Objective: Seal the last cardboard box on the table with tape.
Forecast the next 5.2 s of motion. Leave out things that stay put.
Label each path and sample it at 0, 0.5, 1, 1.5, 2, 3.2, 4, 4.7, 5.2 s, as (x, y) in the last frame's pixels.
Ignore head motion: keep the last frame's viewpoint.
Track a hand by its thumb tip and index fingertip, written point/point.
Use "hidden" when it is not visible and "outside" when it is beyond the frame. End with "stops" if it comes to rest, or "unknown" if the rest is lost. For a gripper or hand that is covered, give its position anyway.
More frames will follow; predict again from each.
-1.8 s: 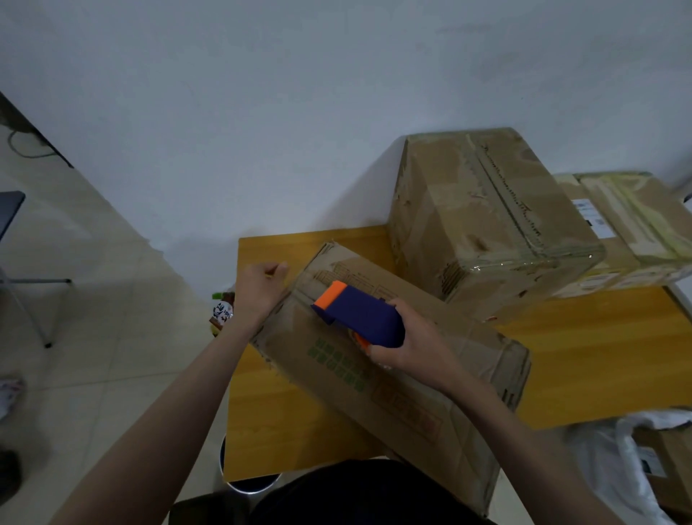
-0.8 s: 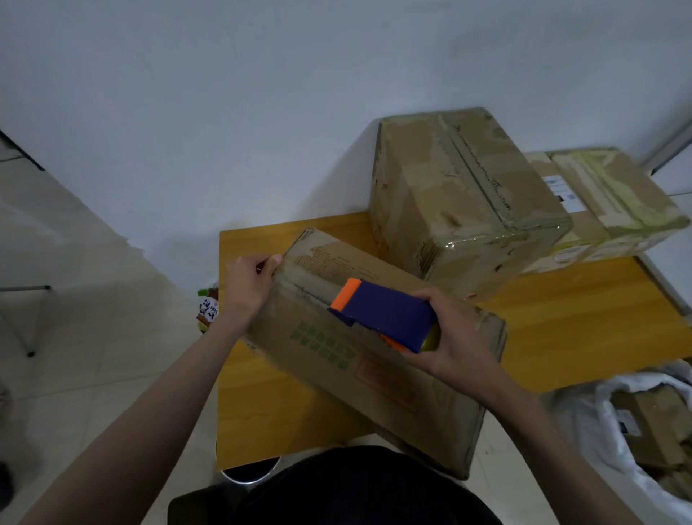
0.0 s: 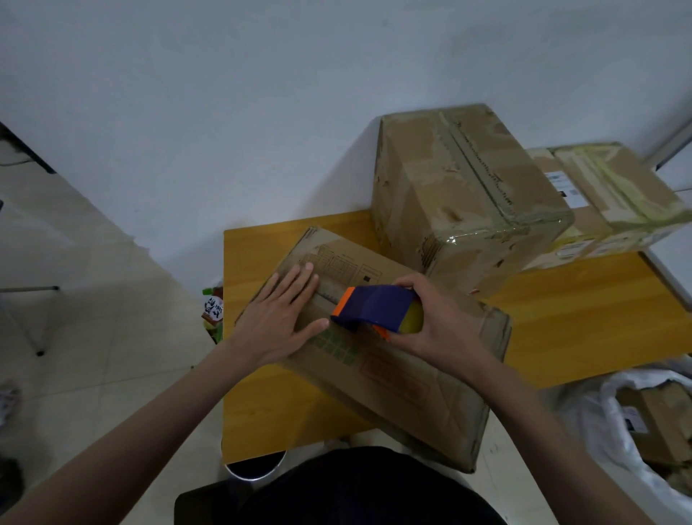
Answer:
cardboard box with green and red print: (372, 346) (353, 328) (343, 317) (345, 312) (343, 309) (314, 269) stops
blue and orange tape dispenser: (378, 310) (363, 302) (411, 317) (420, 320) (413, 315) (375, 282) (437, 313) (421, 301) (430, 301)
left hand: (327, 320)/(315, 271) (317, 308)/(316, 264) (310, 299)/(310, 256) (305, 290)/(298, 248) (352, 340)/(347, 289) (321, 289)/(323, 251) (321, 288)/(325, 251) (353, 309)/(349, 268) (399, 342)/(376, 279)
right hand: (377, 333)/(390, 291) (370, 327)/(381, 276) (408, 341)/(429, 287) (424, 348)/(430, 297) (416, 340)/(417, 294) (387, 311)/(395, 266) (452, 339)/(459, 292) (427, 322)/(428, 280) (431, 315)/(438, 273)

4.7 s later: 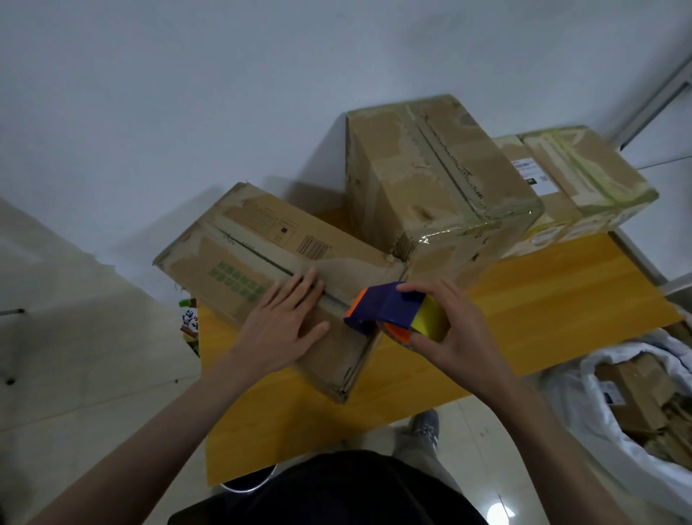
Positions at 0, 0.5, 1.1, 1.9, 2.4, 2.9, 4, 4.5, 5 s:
cardboard box with green and red print: (281, 284) (280, 286) (285, 284) (284, 290) (288, 287) (289, 286) (284, 305) (298, 340) (301, 344)
blue and orange tape dispenser: (395, 312) (402, 313) (465, 338) (422, 338) (447, 331) (464, 295) (345, 283) (330, 254) (327, 263)
left hand: (328, 321)/(322, 277) (377, 352)/(350, 288) (371, 343)/(350, 289) (372, 346)/(352, 289) (387, 322)/(357, 273) (381, 328)/(374, 286) (290, 281)/(263, 247) (304, 335)/(280, 289) (288, 264)/(270, 233)
right hand: (402, 332)/(400, 289) (404, 328)/(409, 283) (478, 360)/(483, 309) (417, 342)/(407, 317) (445, 332)/(439, 309) (484, 305)/(476, 265) (362, 286)/(370, 264) (344, 257)/(353, 229) (339, 264)/(348, 241)

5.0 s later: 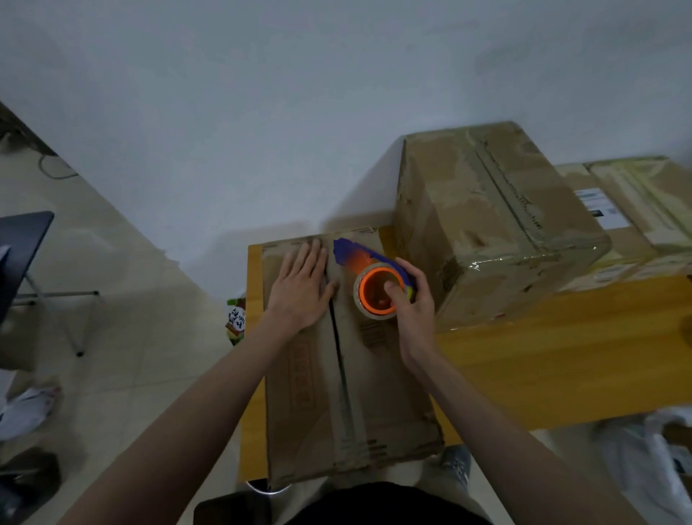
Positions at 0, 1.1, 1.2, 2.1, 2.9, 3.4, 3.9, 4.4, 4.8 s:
cardboard box with green and red print: (342, 355) (340, 353) (340, 353) (344, 357) (308, 359) (301, 364) (318, 369) stops
blue and orange tape dispenser: (375, 279) (374, 280) (373, 280) (402, 297) (414, 272) (438, 280) (440, 290) stops
left hand: (337, 277)/(322, 245) (360, 379)/(337, 315) (360, 385)/(335, 316) (320, 261)/(297, 238) (345, 255)/(341, 233) (368, 245)/(369, 250) (389, 241)/(396, 261) (399, 247)/(400, 262) (389, 253)/(397, 261)
right hand: (387, 282)/(398, 261) (382, 283)/(393, 262) (382, 283)/(393, 261) (425, 295)/(434, 287) (413, 299)/(429, 279) (436, 319)/(455, 291) (440, 329)/(459, 302) (441, 331)/(459, 302) (434, 328)/(456, 304)

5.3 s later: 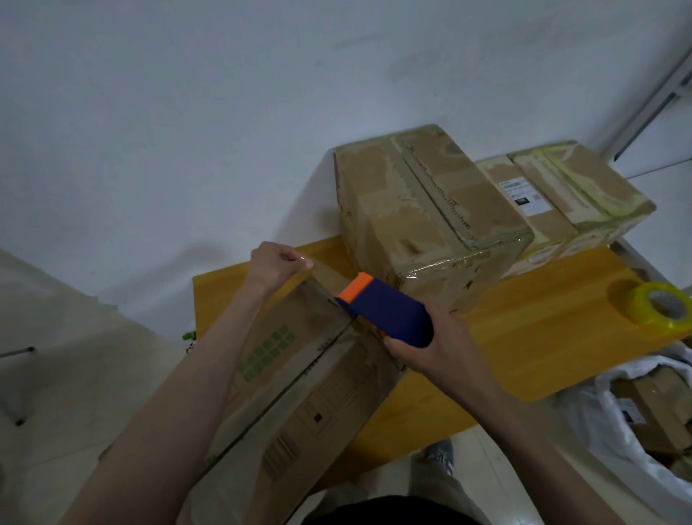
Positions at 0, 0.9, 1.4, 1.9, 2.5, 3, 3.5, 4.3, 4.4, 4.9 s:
blue and orange tape dispenser: (386, 311) (379, 319) (386, 322) (434, 354) (426, 358) (434, 368) (455, 381) (472, 410) (465, 411) (446, 398)
left hand: (316, 260)/(309, 264) (315, 275)/(300, 237) (328, 310)/(325, 273) (339, 322)/(341, 281) (368, 356)/(371, 311) (374, 362)/(381, 319) (401, 413)/(397, 332) (392, 396)/(392, 329) (393, 396)/(392, 329) (397, 397)/(397, 333)
right hand: (382, 338)/(403, 318) (375, 339)/(396, 317) (381, 338)/(403, 319) (428, 371)/(450, 349) (417, 371)/(442, 349) (429, 392)/(448, 370) (446, 402)/(468, 381) (466, 432)/(496, 414) (455, 434)/(490, 419) (435, 421)/(466, 395)

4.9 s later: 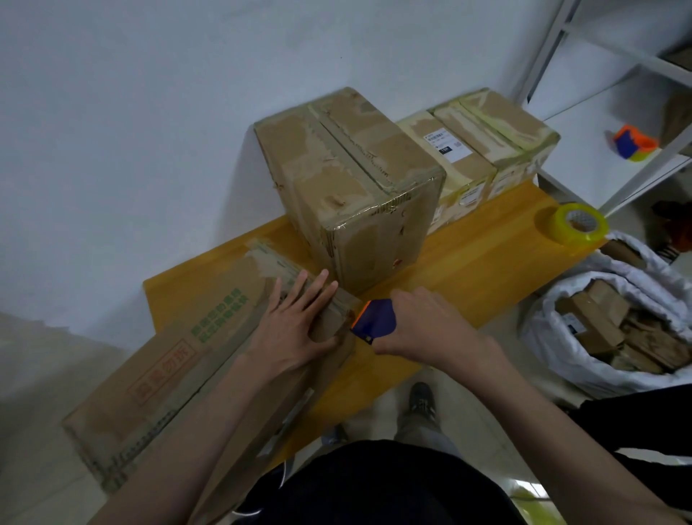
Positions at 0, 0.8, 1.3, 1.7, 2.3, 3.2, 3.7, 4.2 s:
cardboard box with green and red print: (214, 373) (210, 383) (223, 384) (230, 372) (226, 378) (211, 373) stops
blue and orange tape dispenser: (375, 320) (386, 282) (351, 279) (345, 289) (363, 265) (364, 264) (377, 258) (367, 261)
left hand: (342, 337)/(335, 281) (347, 312)/(323, 277) (269, 260)/(265, 238) (258, 251)/(266, 251) (272, 260)/(280, 261) (348, 314)/(341, 313) (354, 307)/(353, 309) (351, 313)/(351, 318)
right hand: (368, 342)/(392, 314) (382, 288)/(403, 282) (346, 291)/(366, 279) (340, 303)/(358, 289) (358, 273)/(373, 265) (366, 270)/(375, 266) (381, 266)/(388, 263) (371, 269)/(380, 265)

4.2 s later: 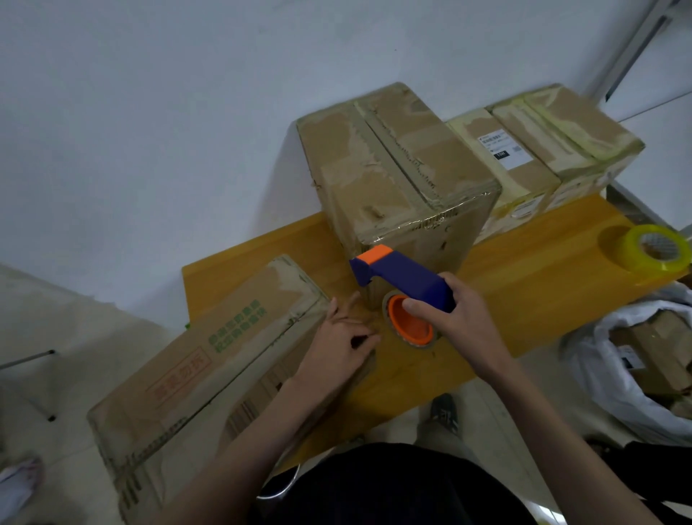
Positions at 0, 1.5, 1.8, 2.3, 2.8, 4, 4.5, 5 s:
cardboard box with green and red print: (229, 388) (255, 311) (267, 313) (295, 345) (258, 357) (259, 385) stops
blue and orange tape dispenser: (403, 288) (293, 267) (295, 288) (301, 265) (289, 300) (312, 292) (323, 280) (326, 262)
left hand: (380, 335)/(379, 340) (252, 347)/(196, 314) (262, 357)/(211, 314) (282, 394)/(240, 344) (227, 320)/(214, 269) (268, 279)/(279, 276) (278, 254)/(284, 250) (271, 239)/(267, 237)
right hand: (407, 301)/(416, 292) (291, 280)/(306, 268) (292, 300)/(310, 285) (296, 281)/(314, 266) (289, 314)/(299, 299) (323, 334)/(331, 299) (320, 311)/(340, 281) (320, 284)/(346, 263)

